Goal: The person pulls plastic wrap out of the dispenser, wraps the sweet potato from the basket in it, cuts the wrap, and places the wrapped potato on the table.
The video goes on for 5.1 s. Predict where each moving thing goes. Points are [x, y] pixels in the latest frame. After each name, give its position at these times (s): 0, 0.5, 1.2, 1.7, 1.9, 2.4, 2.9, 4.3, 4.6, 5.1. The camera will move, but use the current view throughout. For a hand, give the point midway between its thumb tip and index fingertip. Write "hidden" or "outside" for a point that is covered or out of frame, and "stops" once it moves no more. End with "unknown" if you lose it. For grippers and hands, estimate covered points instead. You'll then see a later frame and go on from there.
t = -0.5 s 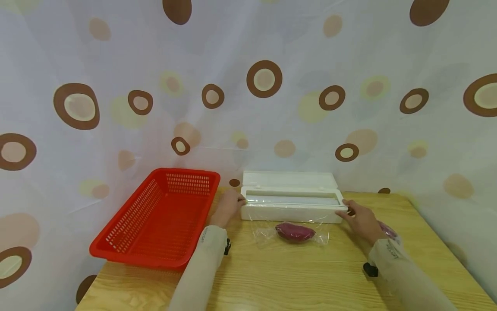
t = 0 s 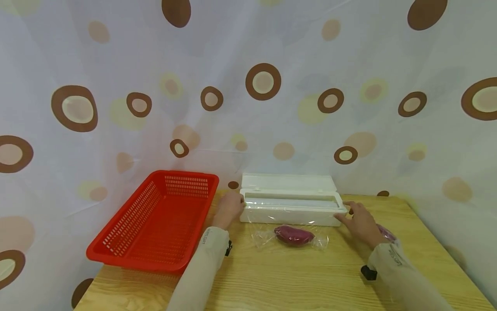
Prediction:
clear plastic wrap sheet: [312, 235] [304, 225] [300, 234] [300, 232] [299, 233] [298, 232] [296, 232] [297, 228] stops
left hand: [250, 203] [274, 209] [296, 232] [294, 227] [293, 230] [291, 230] [288, 231] [290, 217] [294, 223] [293, 225]
right hand: [341, 207] [331, 219] [310, 235] [310, 231] [307, 233] [307, 233] [306, 233] [310, 219] stops

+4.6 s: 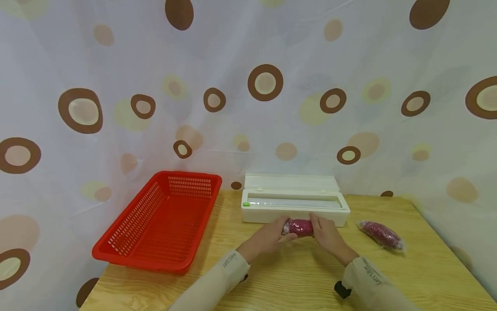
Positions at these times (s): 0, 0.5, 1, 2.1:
purple sweet potato: [299, 227] [297, 228] [294, 233] [294, 240]
clear plastic wrap sheet: [299, 227] [297, 228] [295, 233] [294, 240]
left hand: [296, 223] [295, 226] [294, 229] [280, 228]

